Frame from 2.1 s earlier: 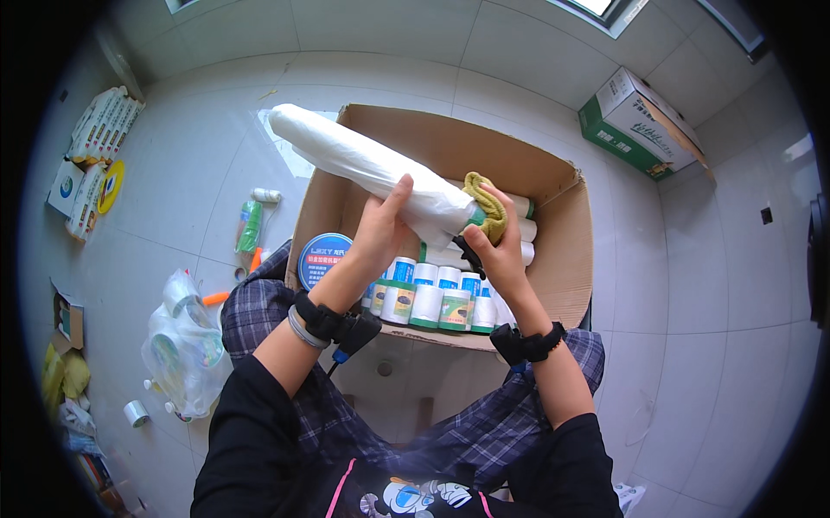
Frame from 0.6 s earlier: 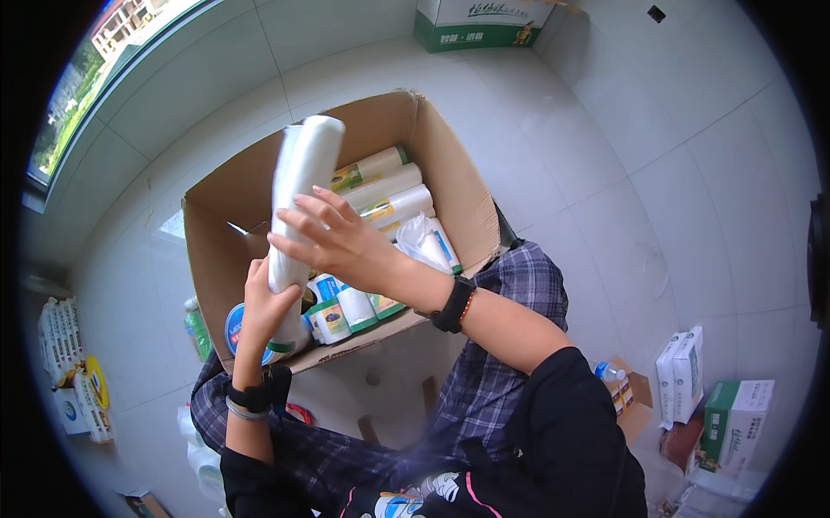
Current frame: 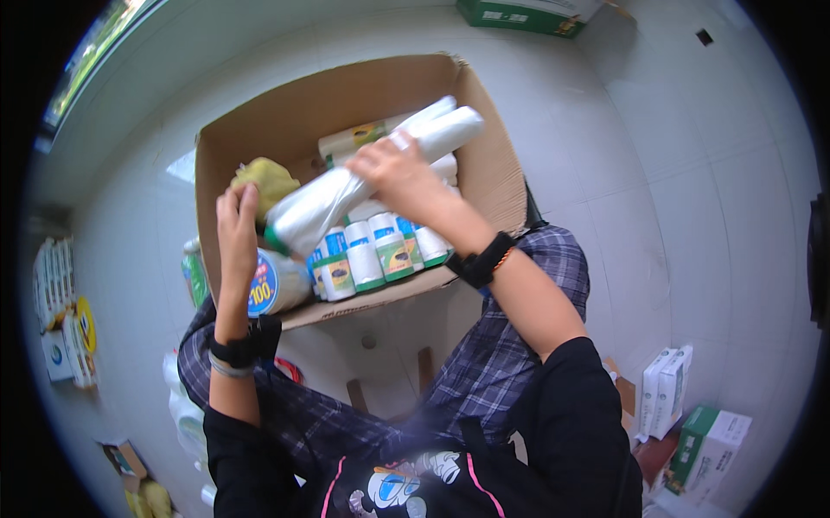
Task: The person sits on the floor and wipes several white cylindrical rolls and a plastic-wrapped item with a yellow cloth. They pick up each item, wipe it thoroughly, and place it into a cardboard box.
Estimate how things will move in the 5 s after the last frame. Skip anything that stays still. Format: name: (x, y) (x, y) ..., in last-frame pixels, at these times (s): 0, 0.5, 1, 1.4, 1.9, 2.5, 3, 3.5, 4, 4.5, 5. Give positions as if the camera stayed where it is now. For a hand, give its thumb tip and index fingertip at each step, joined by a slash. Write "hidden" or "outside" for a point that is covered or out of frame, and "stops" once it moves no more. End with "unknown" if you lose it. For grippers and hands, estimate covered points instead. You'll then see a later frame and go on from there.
white plastic film roll with green end: (370, 179) (399, 143) (397, 169) (397, 174) (406, 160) (396, 153) stops
yellow cloth with black edge: (263, 185) (231, 205) (242, 209) (254, 208) (263, 208) (337, 233) (335, 209) (364, 205) (361, 219) (345, 232) (329, 209)
left hand: (252, 193)/(253, 187) (200, 195)/(211, 187) (208, 202)/(219, 191) (222, 201)/(231, 191) (242, 204)/(245, 191) (311, 237)/(335, 203) (324, 221)/(326, 188) (332, 225)/(325, 199) (338, 234)/(333, 224) (324, 211)/(325, 211) (321, 192)/(320, 187)
right hand: (371, 185)/(352, 168) (390, 154)/(381, 132) (389, 162)/(382, 154) (395, 169)/(390, 150) (379, 159)/(372, 143) (333, 256)/(339, 213) (352, 213)/(348, 200) (381, 177)/(368, 174) (378, 176)/(364, 178) (353, 209)/(361, 186) (338, 242)/(327, 212)

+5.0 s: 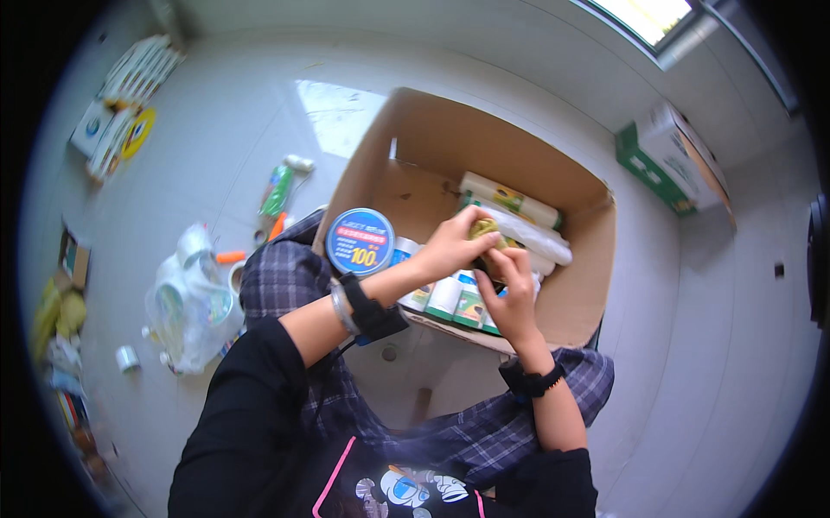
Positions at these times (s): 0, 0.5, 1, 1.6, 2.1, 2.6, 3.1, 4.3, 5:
yellow cloth with black edge: (488, 246) (488, 254) (488, 261) (454, 267) (446, 266) (452, 261) stops
left hand: (492, 230)/(487, 223) (519, 218)/(505, 192) (209, 308)/(202, 293) (280, 330)/(276, 320) (302, 359)/(296, 342) (292, 401)/(277, 392) (306, 391)/(296, 386) (282, 381)/(281, 385) (302, 394)/(297, 398)
right hand: (477, 274)/(489, 248) (509, 245)/(506, 225) (489, 258)/(481, 252) (449, 267)/(455, 259) (433, 270)/(440, 264) (442, 266)/(446, 262) (449, 264)/(450, 260) (442, 265)/(447, 262) (443, 266)/(446, 262)

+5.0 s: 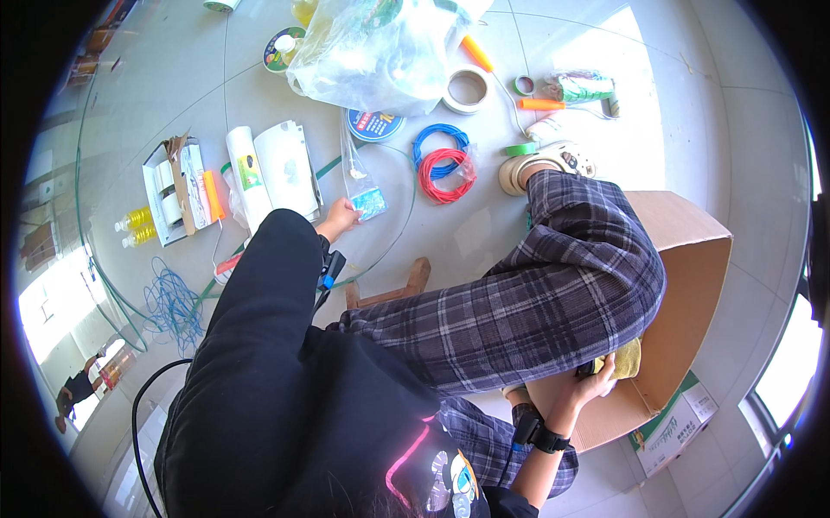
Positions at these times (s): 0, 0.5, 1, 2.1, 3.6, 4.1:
yellow cloth with black edge: (620, 361) (619, 362) (620, 358) (634, 367) (637, 409) (636, 406)
plastic-wrapped hose with blue label: (349, 153) (346, 145) (338, 152) (392, 31) (767, 305) (748, 307)
left hand: (361, 212)/(352, 208) (360, 165)/(337, 163) (345, 182)/(335, 174) (313, 158)/(320, 114) (692, 354)/(708, 339) (705, 355)/(713, 332)
right hand: (614, 356)/(613, 349) (614, 356)/(611, 348) (612, 353)/(608, 343) (635, 369)/(636, 356) (637, 412)/(642, 402) (637, 408)/(640, 397)

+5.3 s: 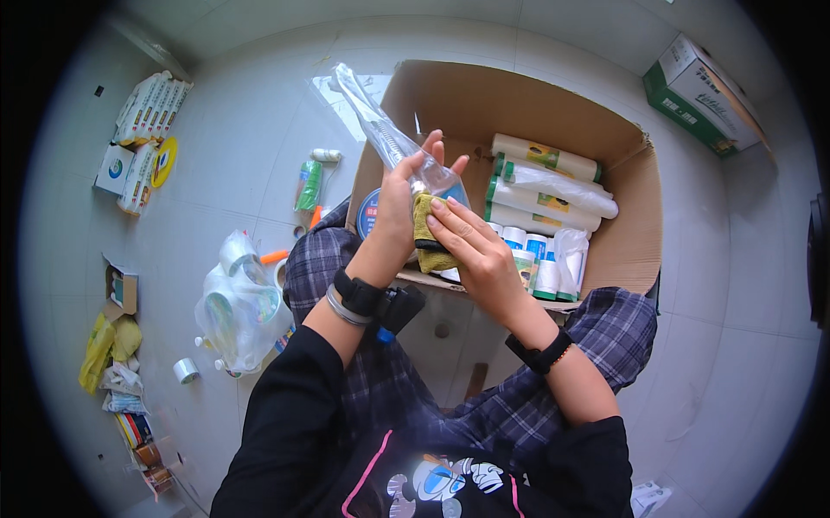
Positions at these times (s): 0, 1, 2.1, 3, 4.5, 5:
yellow cloth with black edge: (436, 233) (437, 237) (448, 226) (448, 241) (450, 250) (465, 235)
plastic-wrapped hose with blue label: (386, 137) (390, 140) (377, 136) (379, 129) (369, 136) (383, 137)
left hand: (419, 155)/(433, 135) (419, 152)/(428, 150) (403, 147)/(411, 142) (408, 147)/(421, 143) (409, 150)/(405, 145) (413, 151)/(422, 153)
right hand: (454, 242)/(432, 217) (459, 244)/(432, 220) (477, 239)/(452, 210) (476, 242)/(452, 213) (451, 247)/(444, 221) (471, 226)/(461, 211)

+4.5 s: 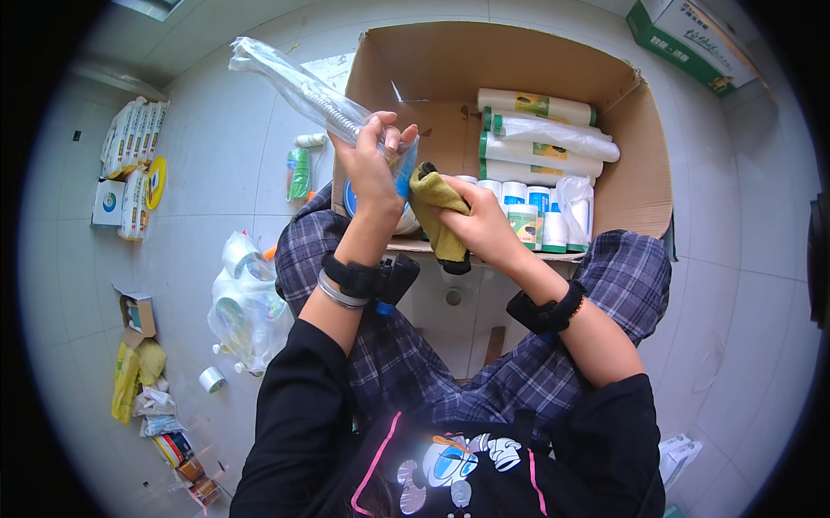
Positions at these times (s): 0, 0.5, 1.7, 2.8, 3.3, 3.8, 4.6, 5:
yellow cloth with black edge: (440, 215) (454, 197) (480, 189) (472, 185) (428, 185) (429, 189) (442, 182) (434, 188)
plastic-wrapped hose with blue label: (332, 111) (348, 110) (327, 115) (413, 87) (415, 91) (409, 89) (386, 89) (382, 89)
left hand: (377, 117)/(372, 113) (382, 117)/(393, 117) (358, 113)/(367, 109) (421, 115)/(434, 105) (425, 118)/(444, 118) (427, 118)/(449, 112) (403, 114)/(425, 97) (397, 108)/(408, 91)
right hand: (440, 212)/(429, 185) (458, 187)/(446, 172) (483, 182)/(469, 166) (476, 176)/(465, 153) (452, 200)/(424, 170) (457, 198)/(431, 167) (468, 194)/(439, 166) (463, 200)/(434, 171)

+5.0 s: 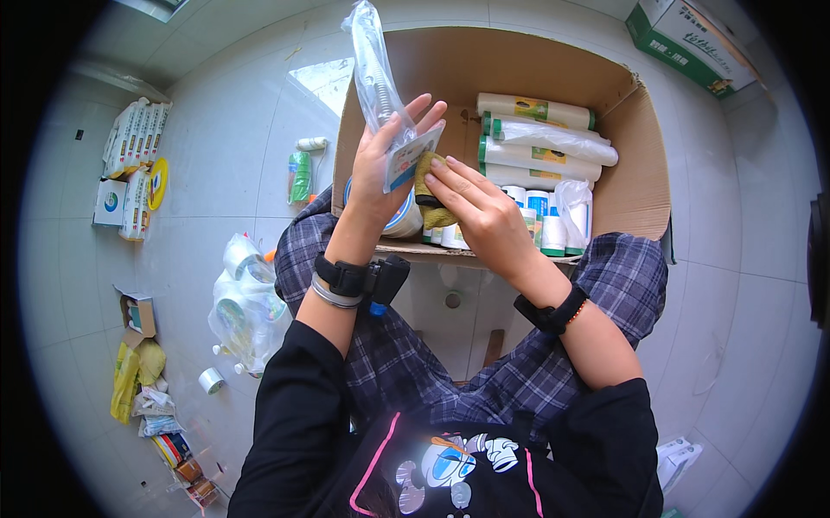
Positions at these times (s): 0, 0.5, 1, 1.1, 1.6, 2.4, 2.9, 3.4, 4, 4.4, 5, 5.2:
yellow cloth with black edge: (432, 192) (443, 189) (443, 187) (443, 187) (456, 180) (520, 157) (547, 154) (580, 162) (591, 178) (589, 176) (600, 193) (600, 196)
plastic-wrapped hose with blue label: (381, 95) (393, 92) (395, 90) (395, 89) (410, 90) (407, 84) (391, 71) (449, 59) (528, 101) (278, 57) (284, 326) (312, 329)
left hand: (395, 113)/(407, 96) (407, 117)/(430, 101) (409, 119)/(430, 102) (410, 118)/(429, 102) (430, 127)/(439, 106) (432, 134)/(414, 101) (406, 135)/(387, 105) (466, 121)/(447, 92) (546, 134)/(529, 95) (290, 115)/(275, 85) (297, 355)/(286, 343) (321, 366)/(310, 352)
right hand: (460, 203)/(432, 175) (469, 194)/(444, 165) (469, 195)/(444, 165) (469, 197)/(444, 166) (482, 188)/(459, 156) (528, 141)/(521, 122) (556, 147)/(546, 130) (592, 151)/(582, 144) (606, 161)/(595, 145) (603, 160)/(594, 144) (605, 180)/(587, 169) (606, 182)/(588, 173)

